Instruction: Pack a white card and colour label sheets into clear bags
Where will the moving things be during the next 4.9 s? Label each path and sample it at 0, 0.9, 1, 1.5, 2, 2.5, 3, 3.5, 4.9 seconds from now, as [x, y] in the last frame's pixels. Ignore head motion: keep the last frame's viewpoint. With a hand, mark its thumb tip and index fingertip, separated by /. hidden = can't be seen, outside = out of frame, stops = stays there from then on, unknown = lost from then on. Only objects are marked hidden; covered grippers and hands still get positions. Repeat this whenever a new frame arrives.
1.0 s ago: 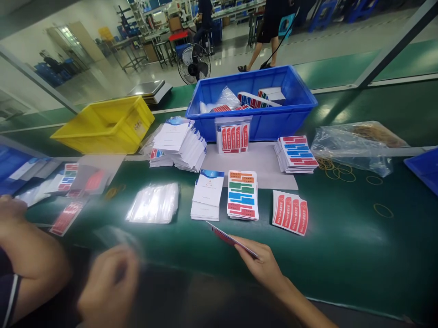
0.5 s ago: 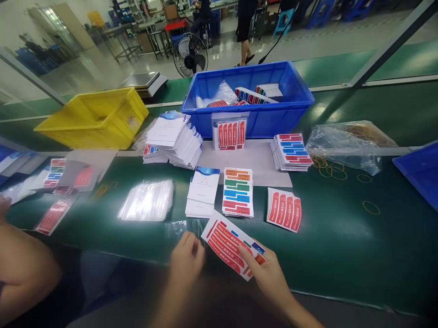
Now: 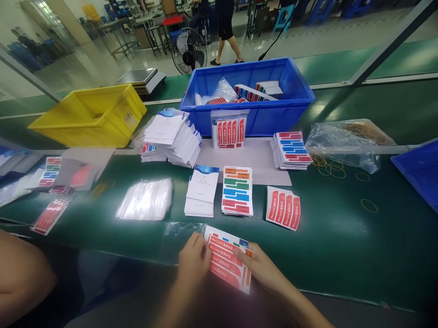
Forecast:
clear plastic bag: [181, 237] [174, 242] [173, 242] [191, 245] [187, 244] [188, 239] hidden hidden [233, 134]
set of red and colour label sheets with white card: [228, 259] [213, 253] [210, 253] [192, 247] [187, 246] [189, 240] hidden hidden [232, 135]
left hand: [206, 243]/[207, 250] [202, 245]/[206, 250] [199, 244]/[203, 250] [191, 248]/[194, 255] [177, 248]/[179, 259] [180, 248]/[173, 235] [191, 248]/[195, 253] [201, 255]/[207, 257] unknown
right hand: [232, 249]/[228, 253] [217, 236]/[215, 240] [214, 238]/[212, 239] [216, 239]/[209, 238] [187, 297]/[184, 255] [206, 253]/[200, 254] [221, 247]/[213, 252] [212, 252]/[207, 256] [235, 143]/[226, 124]

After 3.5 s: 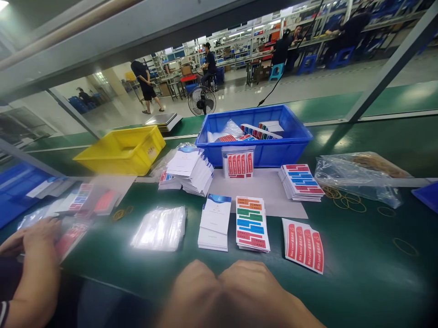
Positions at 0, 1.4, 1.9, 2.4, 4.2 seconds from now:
white card with blue header: [216, 214] [216, 214] [216, 214] [210, 226] [209, 262]
right hand: [230, 290]/[225, 295] [245, 174]/[235, 158] [217, 207]/[218, 184] [204, 252]/[205, 230] [259, 218]/[254, 197]

